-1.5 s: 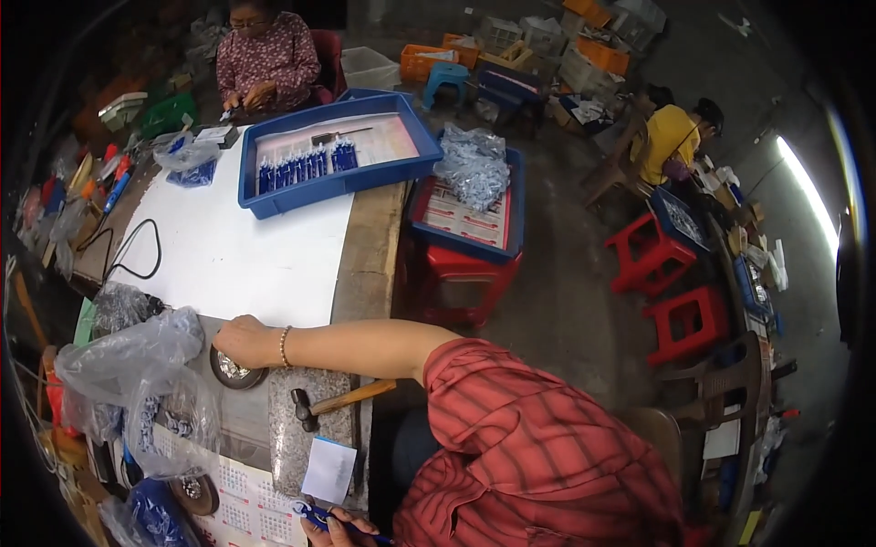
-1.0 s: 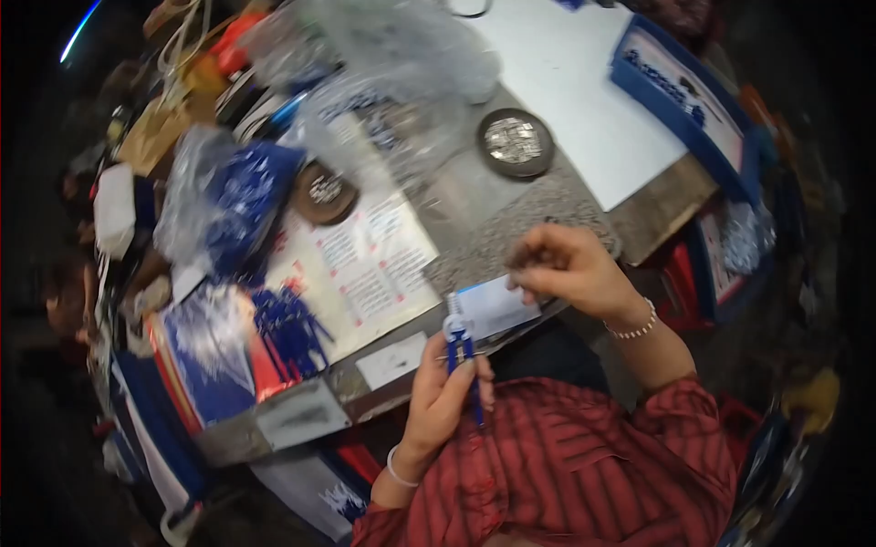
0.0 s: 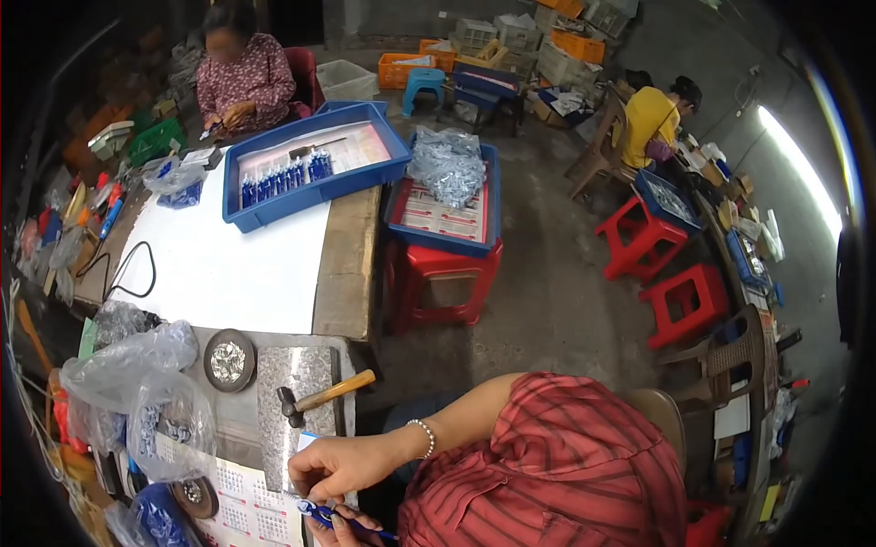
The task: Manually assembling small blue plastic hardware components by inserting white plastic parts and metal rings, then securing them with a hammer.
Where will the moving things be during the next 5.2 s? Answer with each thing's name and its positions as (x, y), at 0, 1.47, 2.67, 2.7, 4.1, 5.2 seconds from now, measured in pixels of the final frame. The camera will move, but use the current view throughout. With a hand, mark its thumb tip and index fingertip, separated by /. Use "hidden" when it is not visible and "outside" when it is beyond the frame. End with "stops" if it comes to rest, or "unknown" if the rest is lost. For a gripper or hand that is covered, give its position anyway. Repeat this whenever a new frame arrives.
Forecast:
blue drawing compass with white head: (337, 520) outside (336, 539) (336, 539) (336, 533) (337, 527)
left hand: (334, 516)/(330, 507) outside (343, 541)/(322, 528) (343, 541)/(321, 527) (345, 528)/(324, 515) (352, 525)/(330, 510)
right hand: (319, 504)/(313, 495) outside (308, 514)/(303, 518) (307, 513)/(304, 517) (318, 523)/(311, 520) (313, 531)/(307, 516)

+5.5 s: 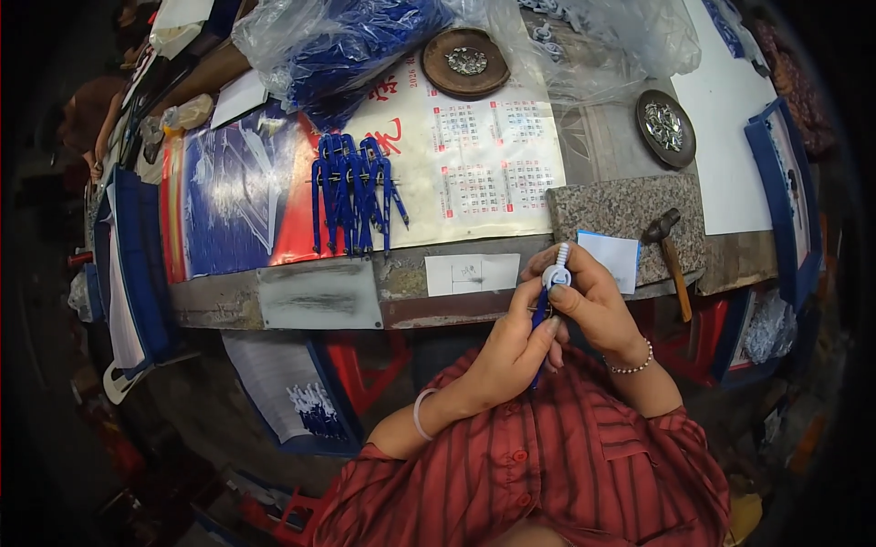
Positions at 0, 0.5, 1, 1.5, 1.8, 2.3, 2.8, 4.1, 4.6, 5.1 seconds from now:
blue drawing compass with white head: (546, 305) (549, 306) (542, 292) (548, 288) (544, 289) (545, 292) (547, 300) (545, 298) (554, 307) (585, 317)
small metal pin: hidden hidden hidden hidden hidden (600, 281) (578, 291) (565, 282) hidden hidden
left hand: (555, 325)/(554, 282) (554, 320)/(560, 285) (549, 307)/(548, 265) (553, 303)/(552, 258) (549, 304)/(548, 259) (552, 307)/(548, 262) (554, 315)/(553, 272) (550, 314)/(544, 270) (563, 326)/(562, 284) (592, 326)/(601, 309)
right hand: (554, 289)/(541, 268) (574, 247)/(540, 260) (662, 171)/(659, 156) (669, 127)/(674, 123) (678, 115)/(682, 117) (607, 283)/(595, 260) (589, 293)/(585, 287) (577, 290)/(579, 272) (585, 295)/(590, 251) (663, 283)/(668, 255)

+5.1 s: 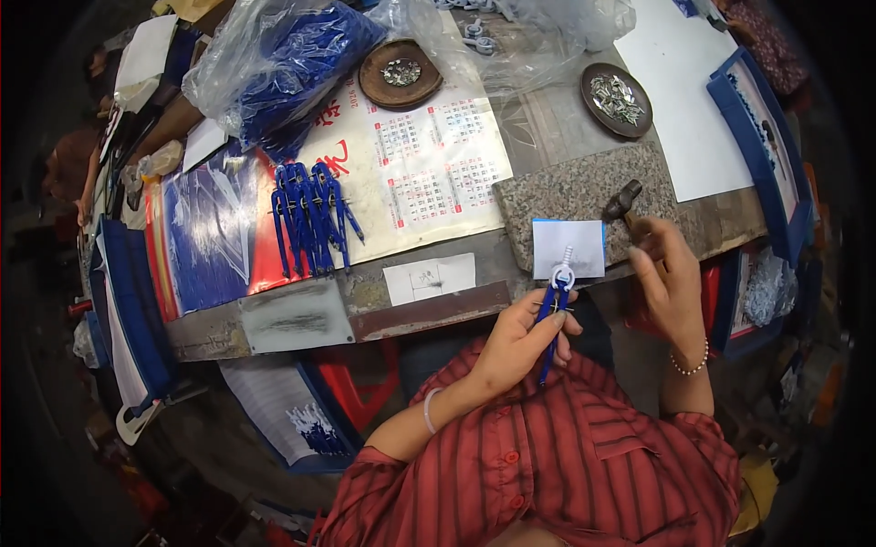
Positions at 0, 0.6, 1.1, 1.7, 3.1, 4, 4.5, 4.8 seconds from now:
blue drawing compass with white head: (554, 306) (559, 297) (561, 293) (558, 294) (560, 295) (505, 298) (512, 279) (529, 270)
small hammer with wooden handle: (634, 227) (616, 281) (626, 310) (601, 299) (619, 270) (632, 236) stops
left hand: (561, 315)/(572, 296) (567, 297)/(577, 296) (569, 301)/(577, 306) (568, 298)/(576, 303) (566, 300)/(577, 297) (501, 338)/(503, 313) (499, 322)/(501, 307) (515, 313)/(516, 302)
right hand: (633, 261)/(634, 231) (628, 306)/(625, 263) (621, 324)/(618, 278) (615, 331)/(609, 286) (624, 292)/(622, 249) (520, 352)/(514, 341) (518, 339)/(507, 323) (531, 332)/(522, 317)

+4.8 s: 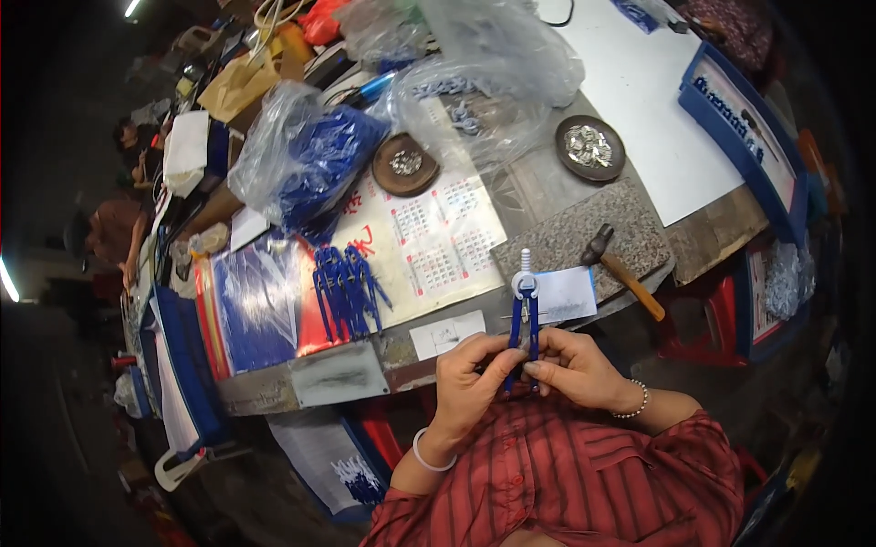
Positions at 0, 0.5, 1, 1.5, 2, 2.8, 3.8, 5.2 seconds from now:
blue drawing compass with white head: (524, 317) (536, 310) (503, 333) (393, 403) (360, 492) (349, 486) hidden hidden
blue drawing compass body: hidden hidden hidden hidden hidden hidden (318, 301) (507, 345)
left hand: (515, 354)/(516, 345) (528, 346)/(531, 338) (500, 367)/(502, 361) (403, 424)/(407, 419) (369, 498)/(370, 498) (340, 480)/(336, 477) (318, 307)/(310, 293) (504, 365)/(507, 347)
right hand: (530, 368)/(522, 357) (543, 362)/(536, 352) (515, 382)/(509, 373) (471, 407)/(468, 406) (457, 440)/(455, 429) (469, 441)/(463, 428) (496, 414)/(491, 396) (519, 379)/(516, 373)

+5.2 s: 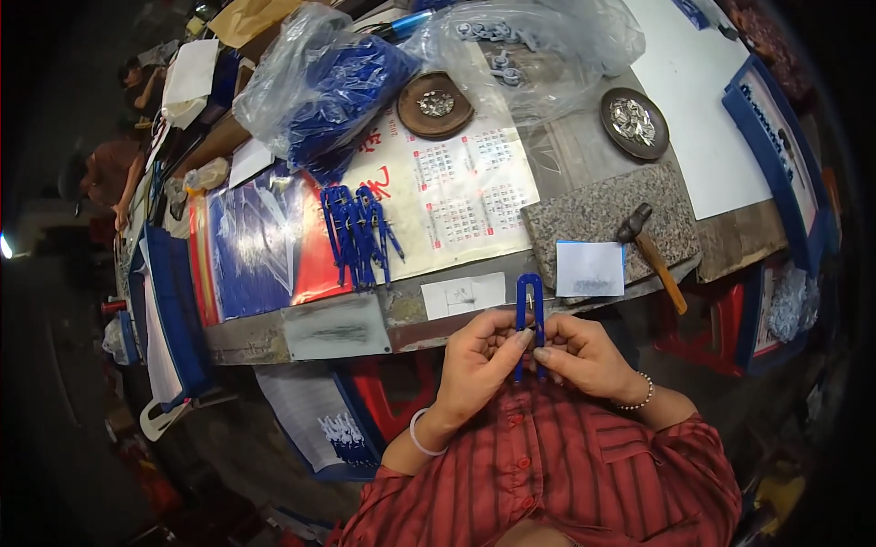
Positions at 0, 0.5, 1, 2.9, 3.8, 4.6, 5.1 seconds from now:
blue drawing compass body: (530, 315) (529, 308) (523, 296) (483, 308) (481, 311) (528, 341) (517, 336)
left hand: (525, 337)/(528, 317) (525, 325)/(529, 310) (516, 310)/(522, 300) (478, 307)/(492, 294) (487, 314)/(504, 295) (535, 346)/(558, 325) (527, 336)/(542, 312)
right hand: (539, 354)/(534, 346) (539, 344)/(536, 341) (528, 334)/(527, 334) (518, 299)/(496, 277) (528, 70)/(528, 61) (512, 319)/(511, 292) (555, 258)/(546, 259)

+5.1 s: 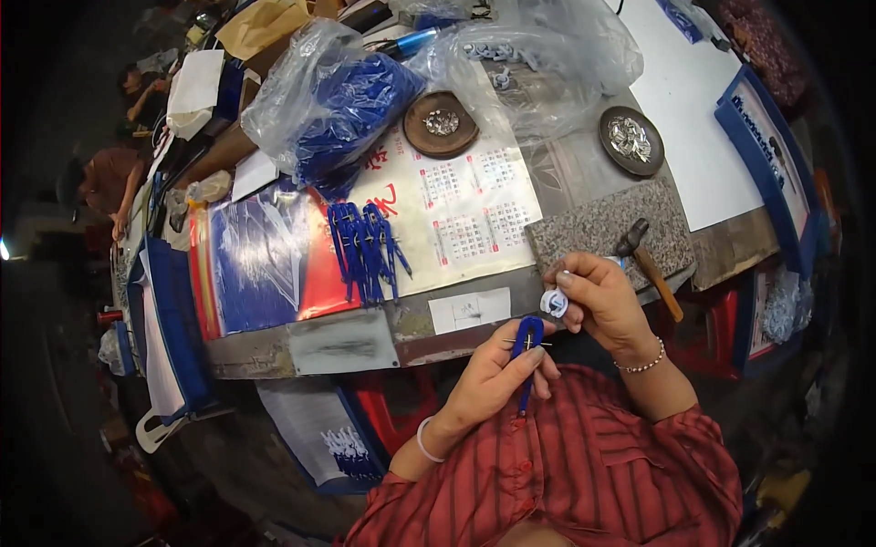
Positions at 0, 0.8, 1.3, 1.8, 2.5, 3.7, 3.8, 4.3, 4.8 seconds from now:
blue drawing compass body: (527, 351) (539, 355) (538, 352) (539, 350) (534, 348) (518, 334) (503, 331) (520, 330) hidden
white plastic compass head: (554, 301) (549, 319) (548, 312) (549, 310) (543, 311) (526, 294) (507, 293) (526, 291) hidden
left hand: (536, 352)/(550, 328) (548, 353)/(558, 330) (547, 350)/(555, 319) (550, 348)/(556, 315) (544, 349)/(553, 320) (527, 333)/(535, 302) (514, 330)/(520, 300) (532, 328)/(537, 301) unknown
right hand: (562, 278)/(553, 279) (549, 292)/(545, 296) (552, 286)/(544, 298) (553, 279)/(546, 295) (546, 283)/(539, 296) (556, 96)/(555, 92) (563, 105)/(562, 100) (631, 153)/(631, 137) (641, 134)/(640, 137)

